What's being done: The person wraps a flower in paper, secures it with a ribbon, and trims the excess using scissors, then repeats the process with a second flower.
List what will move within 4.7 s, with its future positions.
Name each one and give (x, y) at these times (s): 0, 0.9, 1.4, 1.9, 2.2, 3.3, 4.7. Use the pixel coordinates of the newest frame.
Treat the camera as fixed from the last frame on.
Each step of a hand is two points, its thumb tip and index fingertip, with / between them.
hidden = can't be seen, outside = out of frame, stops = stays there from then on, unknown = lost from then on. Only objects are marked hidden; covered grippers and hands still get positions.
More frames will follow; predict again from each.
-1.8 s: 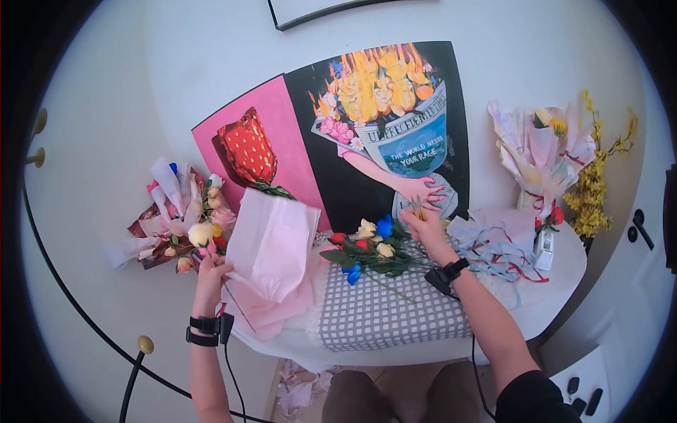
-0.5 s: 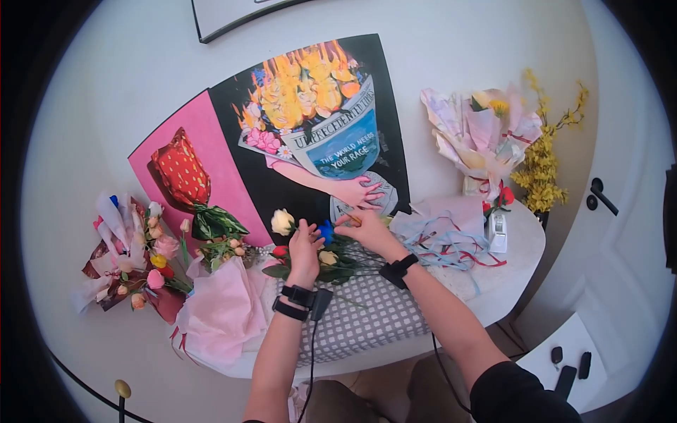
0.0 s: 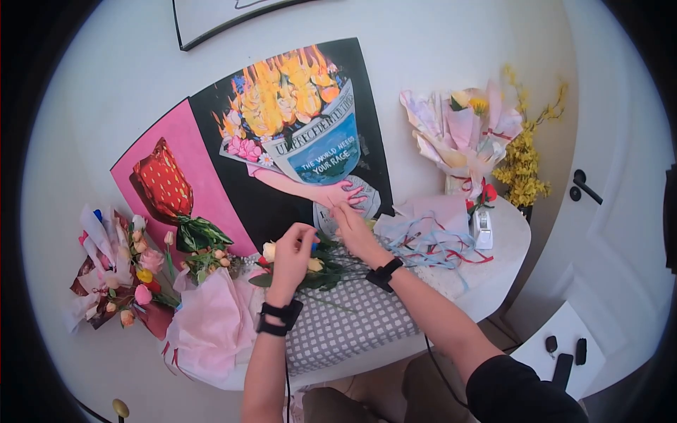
cream rose with green leaf: (460, 99) (460, 99) (460, 99) (453, 95) (456, 49) (207, 180) (224, 199)
pale pink wrapping paper sheet: (461, 127) (461, 127) (461, 127) (459, 125) (458, 82) (240, 201) (253, 218)
left hand: (312, 233)/(312, 231) (312, 241)/(309, 245) (312, 242)/(309, 247) (316, 244)/(312, 247) (316, 243)/(313, 246) (259, 221)/(257, 213) (274, 233)/(269, 225)
right hand: (334, 212)/(335, 214) (361, 294)/(368, 280) (461, 121)/(470, 115) (458, 115)/(467, 110) (466, 72)/(471, 72) (304, 211)/(303, 209) (296, 245)/(295, 237)

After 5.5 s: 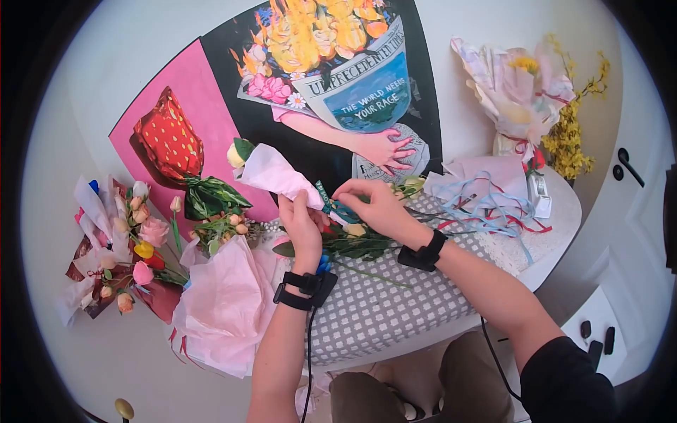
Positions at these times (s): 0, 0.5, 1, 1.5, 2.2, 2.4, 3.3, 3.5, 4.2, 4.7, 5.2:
cream rose with green leaf: (239, 154) (268, 134) (246, 143) (248, 144) (247, 141) (245, 143) (242, 142) (254, 132) (232, 144) (244, 136) (217, 152)
pale pink wrapping paper sheet: (277, 176) (295, 170) (282, 170) (282, 172) (281, 169) (279, 170) (278, 169) (287, 165) (272, 169) (283, 167) (263, 172)
dark teal ribbon: (330, 203) (358, 185) (333, 207) (332, 211) (332, 217) (327, 220) (330, 217) (335, 219) (329, 213) (329, 209) (329, 205)
left hand: (302, 189)/(302, 186) (312, 189)/(311, 180) (311, 190)/(305, 179) (310, 191)/(303, 178) (307, 187)/(304, 187) (307, 187)/(303, 188) (309, 189)/(303, 180) (316, 189)/(311, 187) (307, 188)/(299, 179) (321, 190)/(314, 184) (303, 185)/(293, 176)
right hand: (343, 194)/(340, 194) (389, 154)/(386, 157) (341, 201)/(341, 191) (339, 211)/(342, 204) (339, 209)/(335, 209) (337, 216)/(335, 209) (338, 214)/(338, 207) (343, 216)/(345, 209) (339, 218)/(337, 207) (341, 215)/(358, 209) (344, 216)/(343, 197)

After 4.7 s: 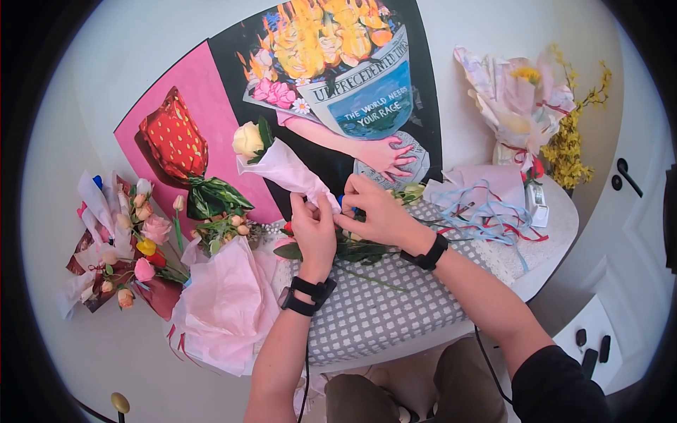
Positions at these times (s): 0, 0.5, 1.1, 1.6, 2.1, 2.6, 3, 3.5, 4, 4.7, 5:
cream rose with green leaf: (250, 140) (222, 154) (239, 136) (229, 151) (220, 173) (205, 194) (195, 203) (218, 167) (229, 160) (223, 168) (209, 182)
pale pink wrapping paper sheet: (287, 171) (267, 175) (278, 169) (273, 174) (264, 183) (255, 192) (246, 197) (269, 179) (275, 177) (269, 181) (258, 186)
dark teal ribbon: (330, 213) (331, 209) (334, 216) (335, 211) (328, 206) (327, 195) (327, 197) (341, 206) (339, 214) (375, 195) (384, 191)
left hand: (323, 194)/(316, 189) (306, 190)/(296, 180) (308, 191)/(300, 185) (309, 190)/(303, 186) (295, 190)/(293, 193) (290, 189)/(290, 191) (274, 191)/(278, 197) (306, 191)/(302, 190) (305, 190)/(305, 190) (302, 190)/(298, 193) (296, 191)/(289, 189)
right hand: (342, 219)/(358, 214) (345, 221)/(344, 203) (342, 231)/(356, 223) (341, 222)/(339, 208) (347, 201)/(349, 197) (348, 201)/(353, 195) (346, 207)/(364, 209) (363, 170)/(376, 146) (351, 207)/(351, 208) (400, 153)/(381, 180) (390, 156)/(408, 144)

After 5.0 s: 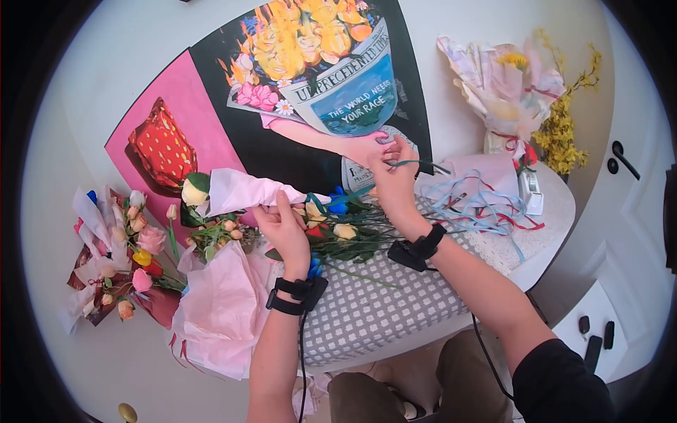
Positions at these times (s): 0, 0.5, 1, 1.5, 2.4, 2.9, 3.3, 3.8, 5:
small yellow-handled scissors: hidden hidden hidden (429, 250) (429, 250) (429, 250) (429, 250) (429, 250) (322, 180)
cream rose with green leaf: (196, 190) (223, 151) (190, 212) (202, 180) (250, 120) (244, 145) (256, 131) (249, 145) (223, 177)
pale pink wrapping paper sheet: (244, 190) (262, 178) (240, 202) (253, 189) (284, 150) (282, 167) (287, 159) (284, 169) (263, 182)
dark teal ribbon: (367, 188) (342, 206) (386, 199) (482, 140) (479, 195) stops
left hand: (281, 193)/(275, 192) (288, 194)/(285, 192) (260, 197)/(267, 203) (281, 193)/(282, 198) (301, 192)/(316, 184) (311, 192)/(316, 189) (305, 191)/(320, 193) (306, 198)/(322, 189) (293, 197)/(293, 186)
right hand: (374, 151)/(393, 138) (347, 181)/(347, 188) (416, 139)/(403, 141) (468, 65)/(462, 72) (336, 202)/(332, 211) (334, 205)/(328, 220) (337, 205)/(330, 222) (376, 206)/(380, 207) (324, 181)/(323, 189)

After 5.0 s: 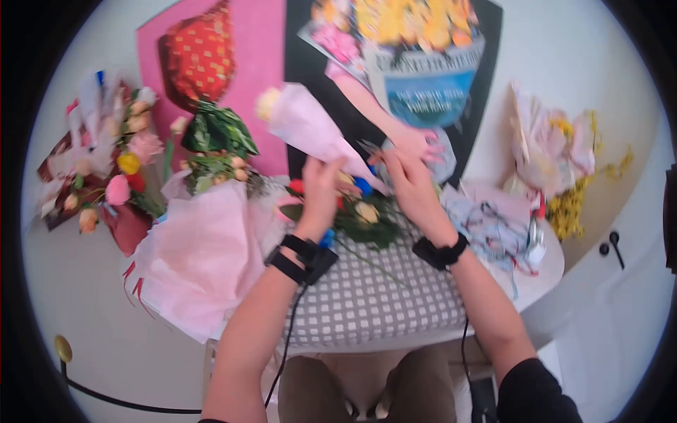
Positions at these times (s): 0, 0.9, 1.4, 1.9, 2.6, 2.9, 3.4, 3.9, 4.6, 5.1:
small yellow-handled scissors: (377, 153) (376, 171) (379, 170) (386, 172) (391, 169) (391, 168) (392, 170) (393, 167) (398, 166) (399, 173)
cream rose with green leaf: (270, 105) (275, 91) (278, 90) (292, 81) (289, 87) (286, 94) (291, 87) (298, 89) (306, 91) (312, 78)
pale pink wrapping paper sheet: (312, 129) (316, 123) (321, 123) (330, 122) (333, 123) (330, 126) (331, 122) (335, 123) (340, 126) (341, 121)
left hand: (340, 157)/(341, 146) (345, 159)/(346, 156) (351, 162)/(352, 158) (358, 160)/(356, 153) (363, 162)/(361, 159) (363, 163)/(364, 161) (358, 160)/(362, 159) (360, 159)/(364, 160) (367, 164)/(367, 163) (366, 163)/(366, 157)
right hand: (388, 155)/(378, 162) (386, 168)/(388, 195) (390, 166)/(392, 198) (395, 161)/(394, 200) (400, 161)/(398, 196) (400, 161)/(398, 195) (398, 159)/(397, 198) (397, 161)/(394, 195) stops

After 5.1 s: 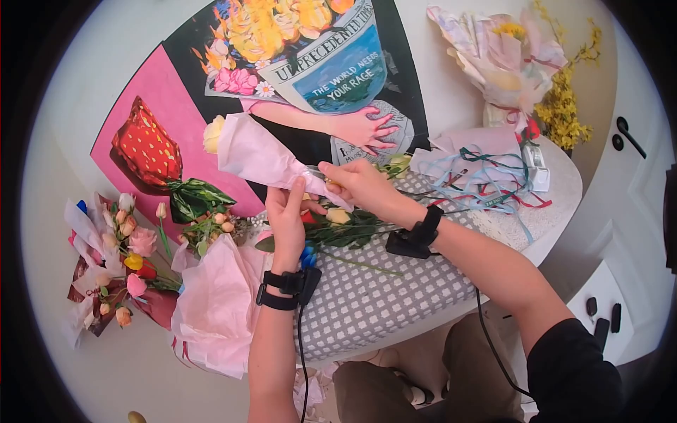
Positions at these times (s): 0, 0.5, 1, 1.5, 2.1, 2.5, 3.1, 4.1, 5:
small yellow-handled scissors: (323, 177) (342, 138) (337, 160) (329, 163) (331, 140) (355, 186) (384, 246) hidden hidden
cream rose with green leaf: (215, 135) (219, 137) (250, 109) (302, 92) (303, 125) (232, 132) (295, 98) (320, 92) (374, 105)
pale pink wrapping paper sheet: (259, 154) (265, 159) (288, 143) (312, 155) (309, 174) (261, 173) (299, 151) (309, 154) (285, 150)
left hand: (298, 179)/(300, 171) (299, 184)/(304, 177) (306, 178)/(315, 169) (307, 182)/(312, 179) (306, 183)/(298, 172) (269, 183)/(253, 173) (307, 185)/(294, 170) (334, 189)/(318, 169) (294, 184)/(283, 174)
right hand: (323, 164)/(336, 196) (333, 144)/(340, 168) (322, 168)/(326, 171) (310, 179)/(323, 148) (333, 152)/(336, 158) (367, 226)/(381, 214) (312, 176)/(318, 166) (324, 164)/(320, 150) (336, 158)/(329, 148)

